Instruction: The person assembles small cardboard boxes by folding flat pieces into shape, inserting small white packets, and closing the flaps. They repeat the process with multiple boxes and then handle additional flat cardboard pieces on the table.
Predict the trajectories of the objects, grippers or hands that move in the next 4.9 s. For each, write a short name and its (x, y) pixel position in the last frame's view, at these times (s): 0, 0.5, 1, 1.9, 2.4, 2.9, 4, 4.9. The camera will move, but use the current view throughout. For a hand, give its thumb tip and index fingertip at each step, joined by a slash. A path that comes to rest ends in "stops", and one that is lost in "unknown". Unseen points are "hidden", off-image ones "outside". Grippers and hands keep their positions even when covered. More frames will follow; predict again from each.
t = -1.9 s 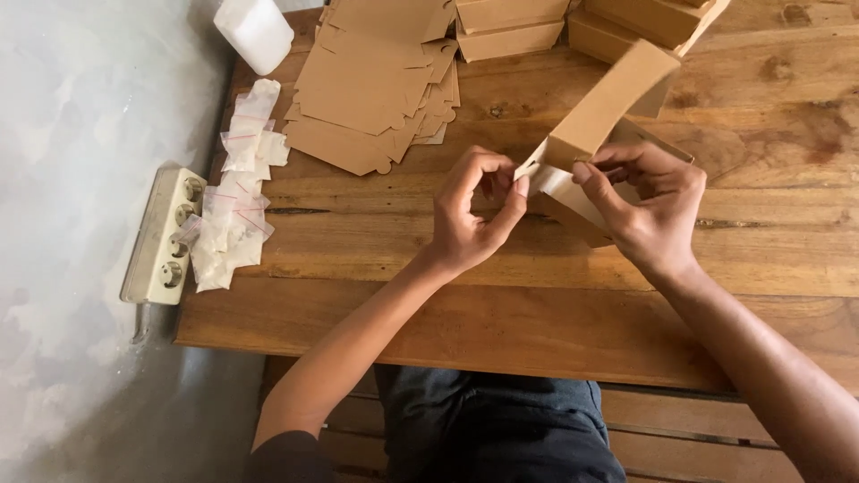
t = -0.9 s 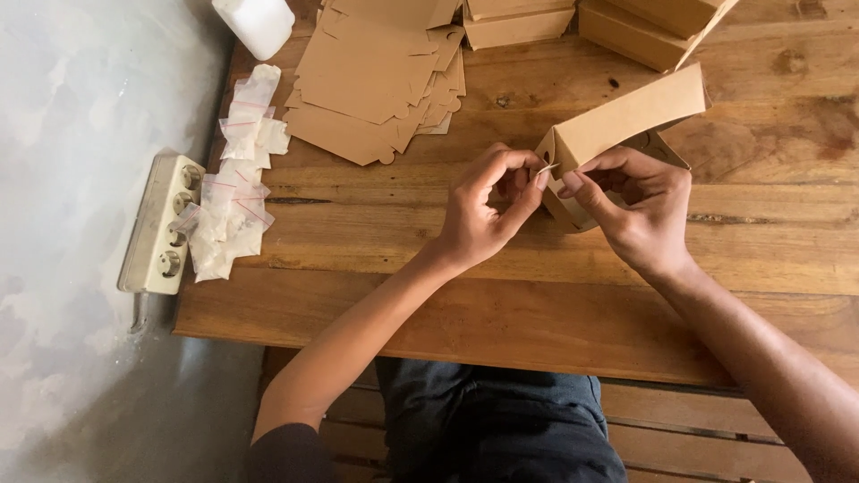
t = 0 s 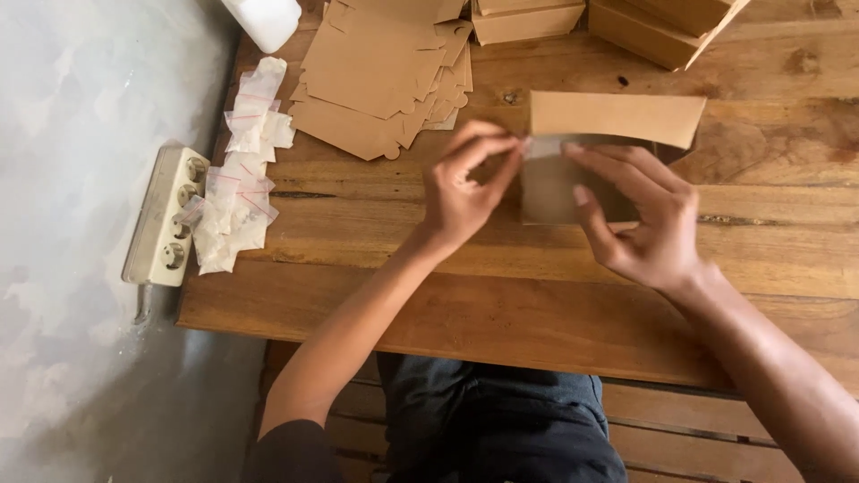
brown cardboard clamshell box: (604, 158) (548, 165) (558, 170) (546, 227) (546, 232) (547, 237) (526, 245) (526, 245)
small clear packet of white powder: (193, 213) (193, 213) (193, 213) (181, 220) (176, 223) (183, 221) (610, 163) (590, 180)
left hand: (523, 148)/(525, 146) (478, 119)/(469, 125) (531, 163)/(504, 97) (358, 200)/(356, 183) (169, 234)/(172, 214) (197, 221)/(194, 219) (589, 176)/(591, 152) (543, 214)/(541, 145)
right hand: (576, 186)/(567, 160) (602, 162)/(615, 112) (651, 102)/(631, 105) (610, 140)/(594, 155) unknown

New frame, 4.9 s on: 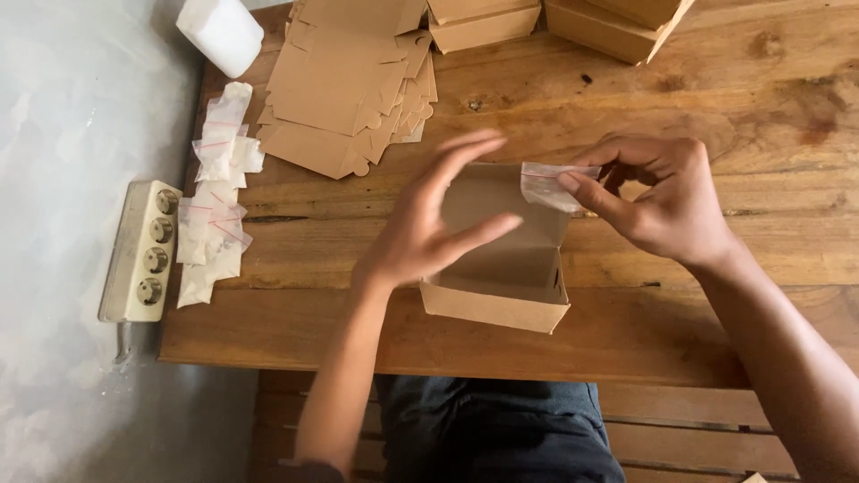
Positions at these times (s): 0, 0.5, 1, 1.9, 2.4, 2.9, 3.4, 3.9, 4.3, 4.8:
brown cardboard clamshell box: (497, 252) (496, 264) (504, 268) (498, 268) (502, 249) (491, 211) (471, 221) (451, 243) (444, 246) (439, 245)
small clear packet of white powder: (554, 186) (490, 263) (467, 305) (464, 311) (463, 284) (442, 243) (433, 241) hidden hidden hidden
left hand: (510, 225)/(502, 153) (470, 349)/(450, 264) (473, 372)/(453, 267) (466, 362)/(449, 264) (433, 304)/(390, 254) (503, 323)/(373, 257) (493, 314)/(394, 257) (490, 316)/(407, 255) (485, 317)/(400, 254) (478, 313)/(392, 256)
right hand: (562, 181)/(566, 175) (520, 259)/(517, 243) (488, 295)/(483, 273) (545, 275)/(536, 283) (544, 179)/(535, 174) (548, 178)/(549, 138) (511, 261)/(508, 174) (483, 301)/(467, 221) (479, 309)/(459, 229) (480, 310)/(460, 241)

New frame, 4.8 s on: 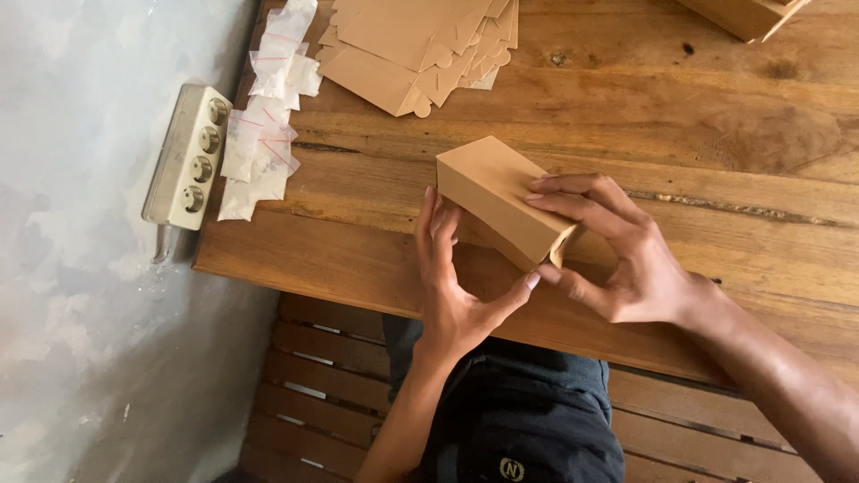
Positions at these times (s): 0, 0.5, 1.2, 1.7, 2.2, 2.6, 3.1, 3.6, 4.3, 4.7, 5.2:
brown cardboard clamshell box: (507, 201) (506, 200) (510, 203) (509, 201) (511, 198) (505, 199) (551, 202) (549, 201) (584, 153) (621, 98) outside
left hand: (534, 278)/(458, 203) (534, 275)/(456, 202) (535, 277)/(460, 204) (531, 274)/(463, 202) (533, 272)/(468, 206) (535, 271)/(470, 216) (513, 236)/(459, 154) (584, 244)/(529, 137) (634, 186)/(587, 84) (586, 170)/(605, 40) outside
right hand: (542, 274)/(536, 199) (540, 273)/(544, 201) (548, 257)/(555, 207) (546, 260)/(549, 215) (549, 260)/(555, 210) (533, 269)/(534, 228) (604, 222)/(599, 179) (538, 258)/(550, 160) (576, 198)/(591, 108) (618, 158)/(699, 17) (735, 67)/(710, 42)

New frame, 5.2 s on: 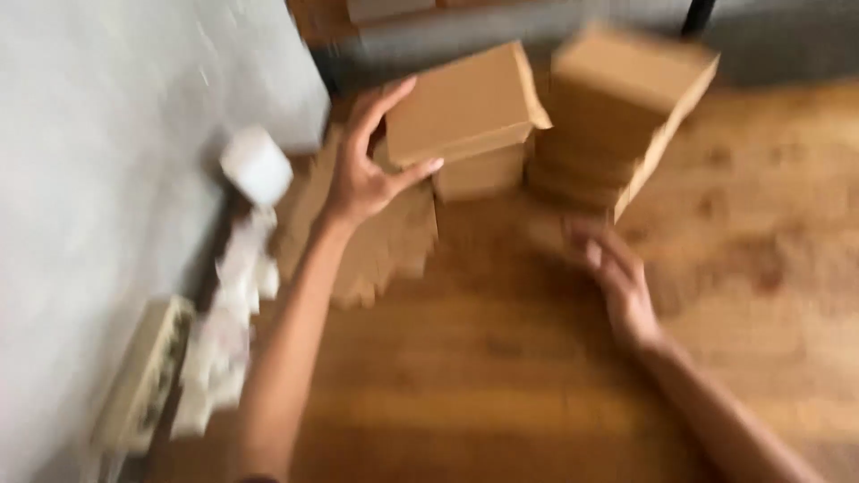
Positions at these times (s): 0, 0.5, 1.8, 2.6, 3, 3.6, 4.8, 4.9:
brown cardboard clamshell box: (460, 107) (464, 64) (526, 257) (513, 248) (537, 269) (545, 273) (546, 245) (546, 238)
small clear packet of white powder: hidden hidden hidden (500, 267) (515, 288) (522, 294) hidden hidden
left hand: (440, 162)/(411, 87) (442, 111)/(427, 49) (497, 277)/(505, 240) (481, 234)/(475, 221) (506, 251)/(502, 237) (514, 275)/(513, 245) (555, 314)/(455, 222) (542, 306)/(454, 223)
right hand: (591, 250)/(571, 229) (588, 256)/(566, 240) (613, 273)/(605, 234) (569, 291)/(588, 223) (601, 271)/(618, 258) (609, 265)/(617, 268) (596, 285)/(607, 281) (596, 282)/(613, 278)

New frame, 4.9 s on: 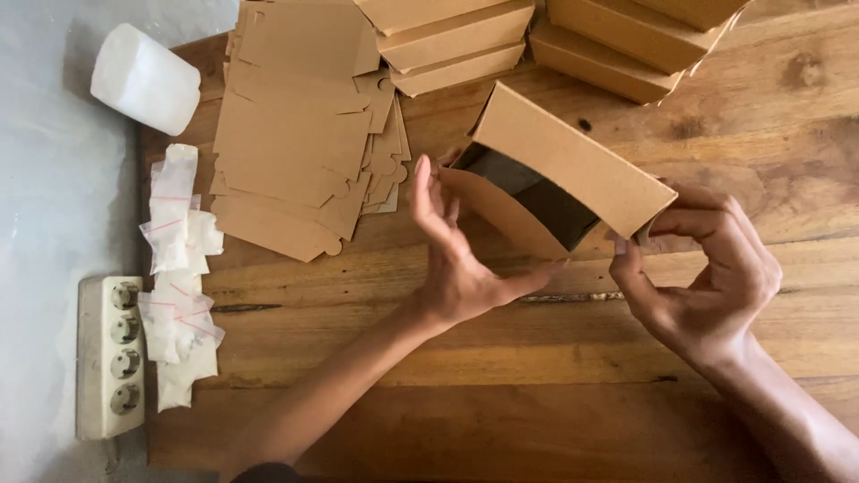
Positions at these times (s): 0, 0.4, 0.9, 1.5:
brown cardboard clamshell box: (557, 174) (560, 174) (567, 179) (542, 195)
left hand: (551, 272)/(422, 167) (545, 270)/(458, 160) (557, 286)/(509, 182) (542, 269)/(499, 184)
right hand: (627, 232)/(653, 227) (615, 235)/(666, 175) (619, 228)/(657, 168) (574, 269)/(598, 222)

